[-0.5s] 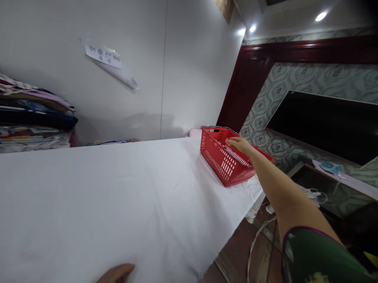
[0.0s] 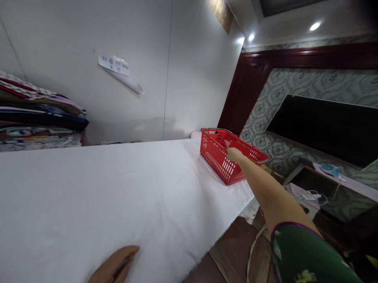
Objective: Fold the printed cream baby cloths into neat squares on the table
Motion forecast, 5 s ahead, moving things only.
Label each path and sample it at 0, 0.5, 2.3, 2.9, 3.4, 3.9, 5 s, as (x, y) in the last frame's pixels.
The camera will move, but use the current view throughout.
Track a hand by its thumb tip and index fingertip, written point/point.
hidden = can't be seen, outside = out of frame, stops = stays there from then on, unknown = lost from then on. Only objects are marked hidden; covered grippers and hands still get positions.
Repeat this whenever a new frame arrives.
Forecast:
cream mushroom-print cloth: hidden hidden outside (72, 243) (9, 273) (96, 250) (58, 274)
red plastic basket: (229, 156) (231, 156) (222, 163) stops
right hand: (227, 155)/(228, 154) (238, 159)/(238, 156) (135, 226)/(134, 219) (131, 217)/(118, 226) (126, 236)/(132, 217) (172, 209)/(172, 206) (181, 212)/(185, 210)

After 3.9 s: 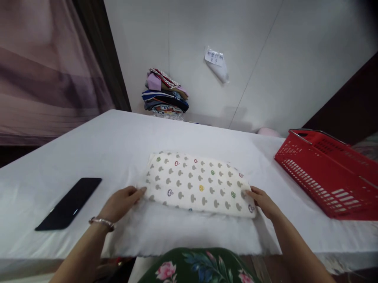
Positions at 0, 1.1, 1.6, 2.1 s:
cream mushroom-print cloth: (198, 185) (195, 185) (190, 194) (186, 201)
right hand: (246, 190)/(243, 187) (258, 197)/(262, 198) (246, 213)/(242, 212) (227, 188)/(227, 186)

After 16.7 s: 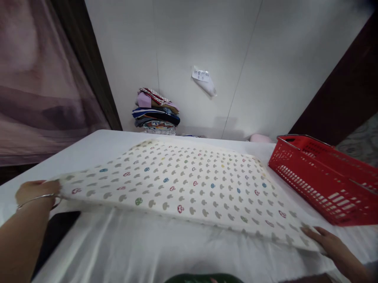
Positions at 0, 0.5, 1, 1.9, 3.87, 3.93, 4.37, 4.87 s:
cream mushroom-print cloth: (190, 181) (190, 196) (193, 186) (194, 180) (187, 180) (187, 180) (169, 180) (162, 184)
right hand: (306, 226)/(307, 225) (298, 221)/(300, 219) (225, 158)/(223, 156) (223, 148)/(223, 145) (297, 210)/(299, 207) (279, 201)/(280, 197) (182, 277)/(177, 263) (190, 222)/(185, 216)

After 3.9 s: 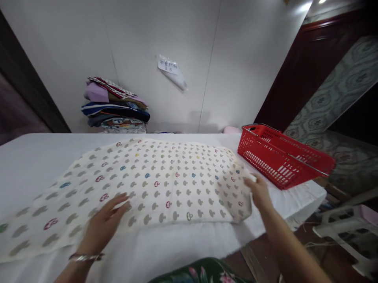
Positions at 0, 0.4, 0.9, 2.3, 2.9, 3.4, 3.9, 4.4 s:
cream mushroom-print cloth: (161, 179) (139, 184) (132, 189) (131, 187) (133, 186) (132, 186) (134, 185) (154, 186)
left hand: (127, 204)/(128, 198) (153, 176)/(161, 177) (159, 166)/(154, 160) (181, 163)/(178, 162) (179, 162)/(180, 164) (181, 166)/(182, 164) (179, 170)/(181, 169) (143, 182)/(145, 182)
right hand: (243, 181)/(245, 177) (159, 277)/(153, 265) (163, 220)/(159, 216) (182, 159)/(183, 155) (182, 160)/(182, 153) (182, 159)/(183, 152) (190, 154)/(192, 150) (224, 143)/(225, 139)

